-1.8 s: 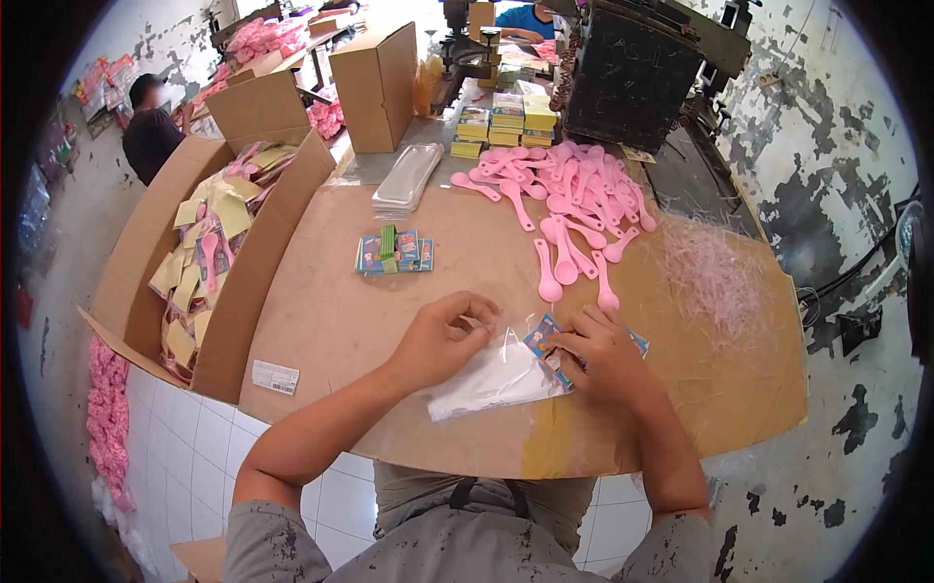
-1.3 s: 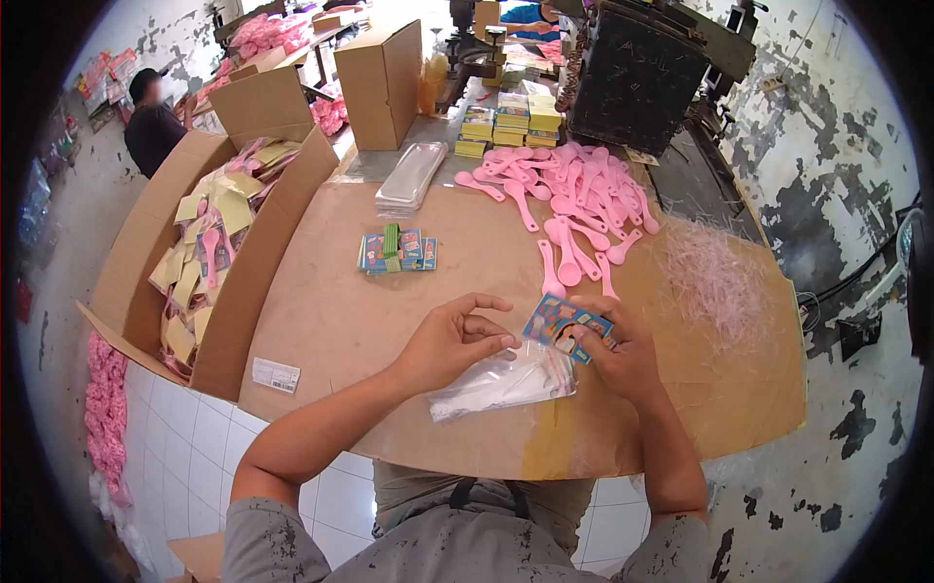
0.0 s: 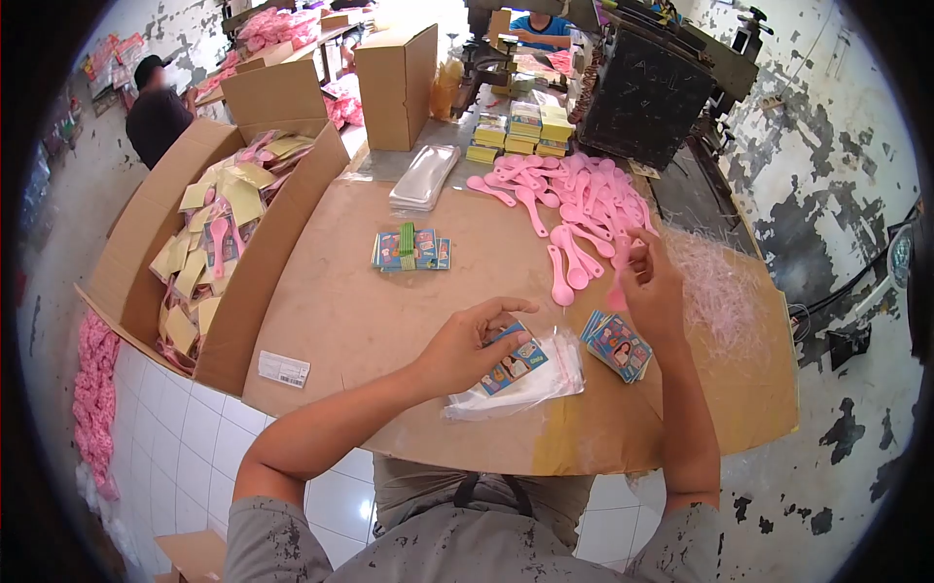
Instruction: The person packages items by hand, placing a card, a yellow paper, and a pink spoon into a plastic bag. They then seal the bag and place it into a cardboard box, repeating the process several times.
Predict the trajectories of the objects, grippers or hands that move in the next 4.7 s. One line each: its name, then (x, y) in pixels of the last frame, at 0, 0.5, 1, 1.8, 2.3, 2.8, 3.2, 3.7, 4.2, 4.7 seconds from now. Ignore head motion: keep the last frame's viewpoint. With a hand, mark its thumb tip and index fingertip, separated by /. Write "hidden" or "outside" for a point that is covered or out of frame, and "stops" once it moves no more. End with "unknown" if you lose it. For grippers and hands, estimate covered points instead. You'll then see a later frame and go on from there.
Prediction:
blue printed card with yellow back: (509, 359) (509, 371) (512, 379) (520, 385) (525, 389) (528, 370) (529, 371) (534, 356) (534, 360) (536, 346)
pink plastic spoon: (619, 284) (565, 313) (513, 380) (537, 371) (510, 412) hidden hidden hidden hidden hidden
clear plastic bag: (501, 367) (504, 377) (509, 381) (526, 364) (524, 383) (528, 362) (532, 363) (537, 349) (537, 359) (538, 347)
left hand: (524, 340)/(533, 312) (531, 346)/(539, 329) (531, 346)/(543, 329) (538, 360)/(553, 313) (526, 358)/(536, 315) (519, 337)/(531, 305) (525, 332)/(531, 300) (522, 328)/(529, 312) (519, 327)/(531, 319) (522, 327)/(529, 308)
right hand: (619, 263)/(623, 233) (576, 310)/(592, 264) (585, 328)/(561, 316) (580, 330)/(573, 313) (545, 333)/(544, 313) (729, 290)/(726, 281) (658, 313)/(654, 293) (566, 327)/(558, 315) (577, 336)/(566, 326) (564, 348)/(558, 321)

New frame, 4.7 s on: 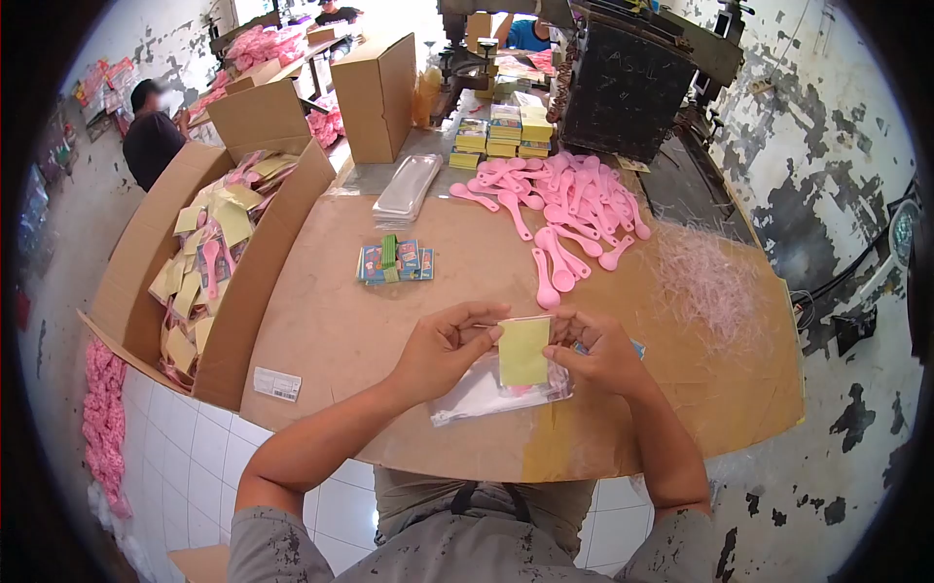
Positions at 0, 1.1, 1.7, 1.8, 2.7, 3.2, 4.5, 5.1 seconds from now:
blue printed card with yellow back: (524, 351) (213, 224) stops
clear plastic bag: (524, 353) (213, 225) stops
blue printed card with yellow back: hidden (611, 337) (573, 327) (581, 315) (539, 364) (508, 352) (488, 365) (490, 370)
pink plastic spoon: (559, 264) (559, 264) (559, 264) (559, 264) (559, 264) (559, 264) (545, 305) (519, 338)
clear plastic bag: hidden (505, 378) (495, 378) (494, 377) (493, 384) (489, 376) (479, 379) (488, 375)
left hand: (500, 335)/(507, 314) (502, 353)/(495, 344) (505, 349)/(503, 310) (504, 350)/(504, 312) (513, 362)/(515, 319) (505, 351)/(509, 313) (501, 347)/(510, 324) (504, 346)/(515, 336)
right hand: (547, 353)/(540, 326) (616, 325)/(619, 306) (574, 332)/(572, 309) (592, 321)/(592, 299) (545, 357)/(540, 332) (538, 341)/(537, 326) (554, 297)/(569, 248) (536, 321)/(544, 294)

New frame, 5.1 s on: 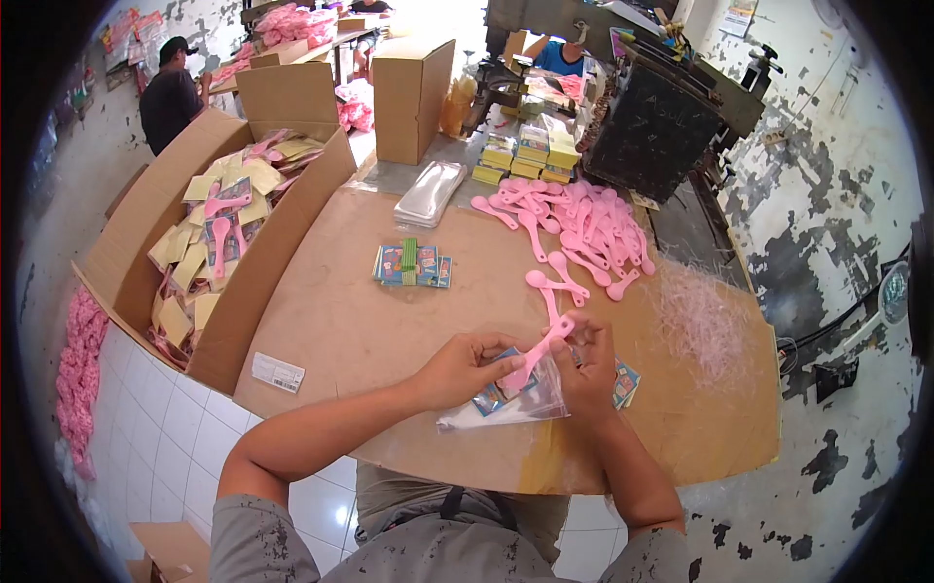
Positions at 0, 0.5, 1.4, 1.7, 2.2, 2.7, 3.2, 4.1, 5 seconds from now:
blue printed card with yellow back: (502, 383) (500, 394) (530, 402) (527, 406) (520, 404) (507, 410) (512, 408) (516, 387) (528, 381)
pink plastic spoon: (534, 356) (498, 402) (521, 423) (512, 427) (498, 435) (484, 442) (489, 435) hidden hidden
clear plastic bag: (499, 388) (499, 398) (527, 391) (527, 393) (520, 392) (509, 403) (514, 401) (517, 385) (528, 381)
left hand: (519, 362)/(529, 354) (520, 369)/(531, 367) (522, 380)/(540, 361) (520, 372)/(540, 354) (517, 369)/(533, 344) (516, 372)/(527, 337) (516, 378)/(528, 344) (514, 354)/(520, 333) (511, 354)/(522, 339)
right hand: (552, 342)/(563, 317) (574, 352)/(560, 342) (557, 370)/(555, 353) (551, 354)/(549, 338) (555, 345)/(555, 324) (536, 357)/(539, 336) (598, 315)/(607, 310) (536, 373)/(533, 351) (558, 356)/(550, 347)

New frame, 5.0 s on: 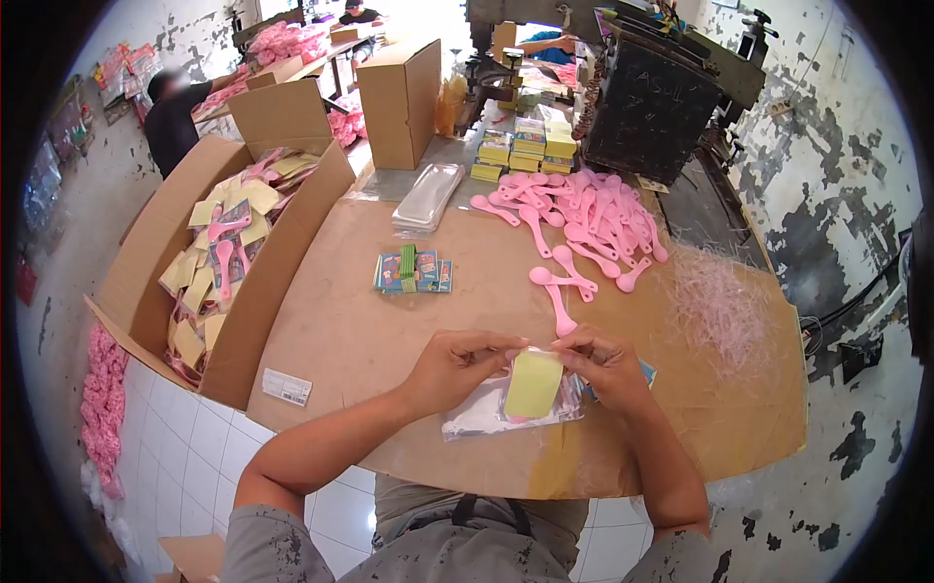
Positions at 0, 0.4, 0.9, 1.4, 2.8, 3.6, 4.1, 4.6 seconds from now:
blue printed card with yellow back: (533, 385) (528, 381) (528, 379) (533, 354) (226, 223) stops
clear plastic bag: (533, 385) (528, 381) (528, 379) (533, 356) (226, 225) stops
blue printed card with yellow back: hidden hidden hidden hidden (554, 397) (578, 359) (545, 363) (499, 383)
left hand: (511, 358)/(522, 341) (508, 347)/(521, 344) (512, 355)/(521, 343) (520, 372)/(531, 352) (512, 367)/(511, 361) (520, 375)/(523, 345) (518, 384)/(527, 346) (515, 368)/(522, 346)
right hand: (562, 357)/(553, 348) (570, 359)/(555, 350) (558, 368)/(550, 350) (562, 376)/(552, 339) (562, 392)/(557, 378) (585, 358)/(581, 332) (576, 356)/(577, 332) (571, 336)/(574, 316)

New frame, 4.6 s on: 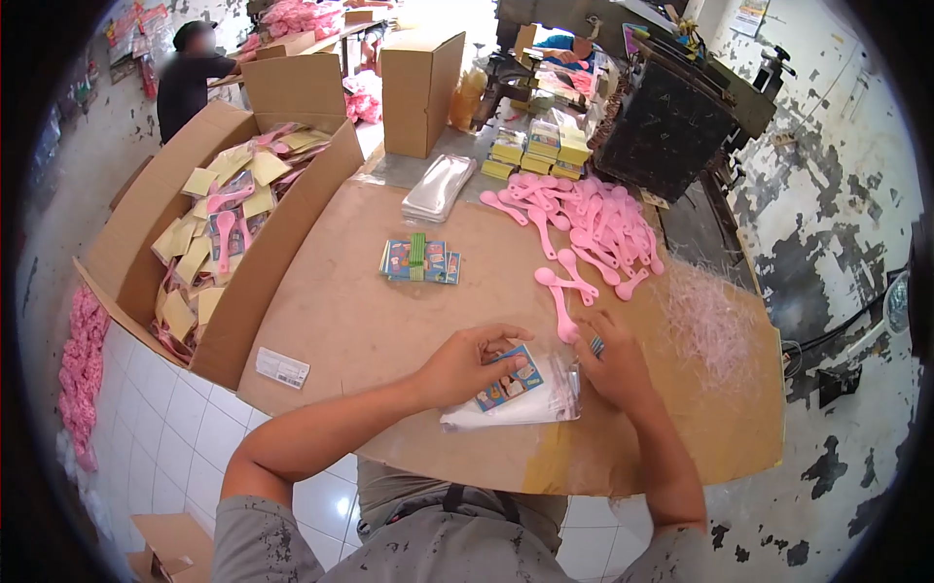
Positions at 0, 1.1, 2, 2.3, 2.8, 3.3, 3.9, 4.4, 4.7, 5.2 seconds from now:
blue printed card with yellow back: (505, 377) (503, 397) (500, 416) (501, 415) (502, 414) (498, 418) (504, 392) stops
pink plastic spoon: (563, 318) (558, 342) (497, 414) hidden hidden hidden hidden hidden hidden hidden
clear plastic bag: (499, 383) (499, 400) (499, 414) (526, 387) (505, 403) (505, 407) (507, 386) stops
left hand: (521, 364)/(528, 344) (525, 371)/(535, 360) (529, 381)/(549, 363) (526, 400)/(551, 352) (522, 375)/(538, 337) (522, 389)/(540, 338) (518, 355)/(529, 335) (520, 357)/(527, 347) (519, 357)/(529, 343) (517, 352)/(528, 338)
right hand: (576, 337)/(580, 318) (569, 338)/(592, 299) (553, 403)/(554, 390) (580, 366)/(581, 354) (558, 341)/(562, 326) (570, 322)/(580, 315) (723, 343)/(728, 313) (711, 322)/(719, 307) (719, 325)/(724, 313) (727, 328)/(728, 311)

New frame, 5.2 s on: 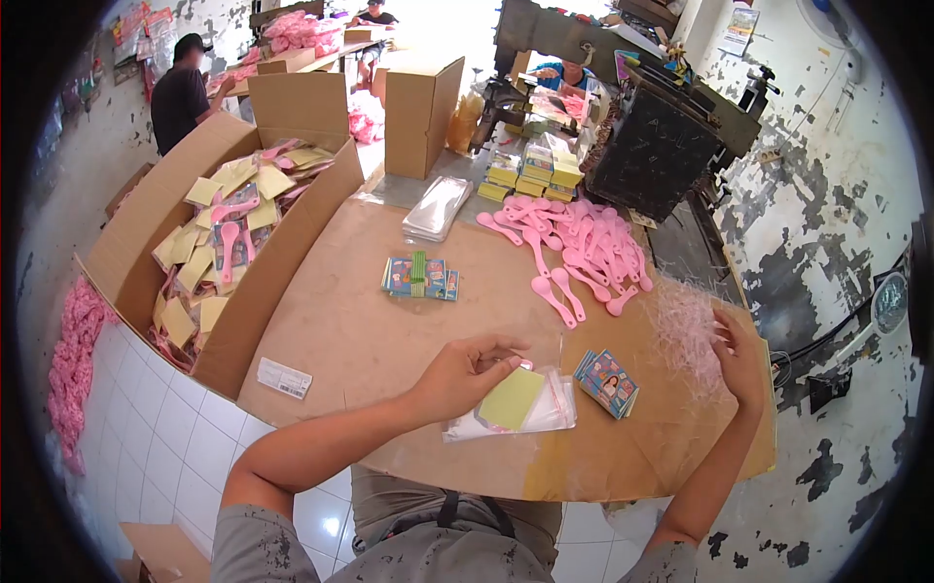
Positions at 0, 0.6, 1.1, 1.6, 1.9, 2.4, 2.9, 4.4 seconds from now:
blue printed card with yellow back: (511, 398) (520, 392) (525, 398) (527, 397) (529, 398) (526, 401) (533, 378) hidden
clear plastic bag: (514, 392) (520, 386) (525, 394) (527, 395) (529, 397) (526, 400) (533, 376) hidden
left hand: (517, 362)/(527, 350) (515, 360)/(522, 353) (519, 366)/(527, 356) (516, 369)/(529, 357) (513, 375)/(534, 361) (516, 372)/(526, 364) (521, 360)/(528, 343) (312, 212)/(314, 191)
right hand: (714, 337)/(714, 321) (573, 381)/(573, 357) (548, 375)/(544, 364) (555, 374)/(549, 366) (560, 381)/(551, 370) (557, 383)/(548, 370) (554, 381)/(551, 368) (589, 359)/(590, 341)

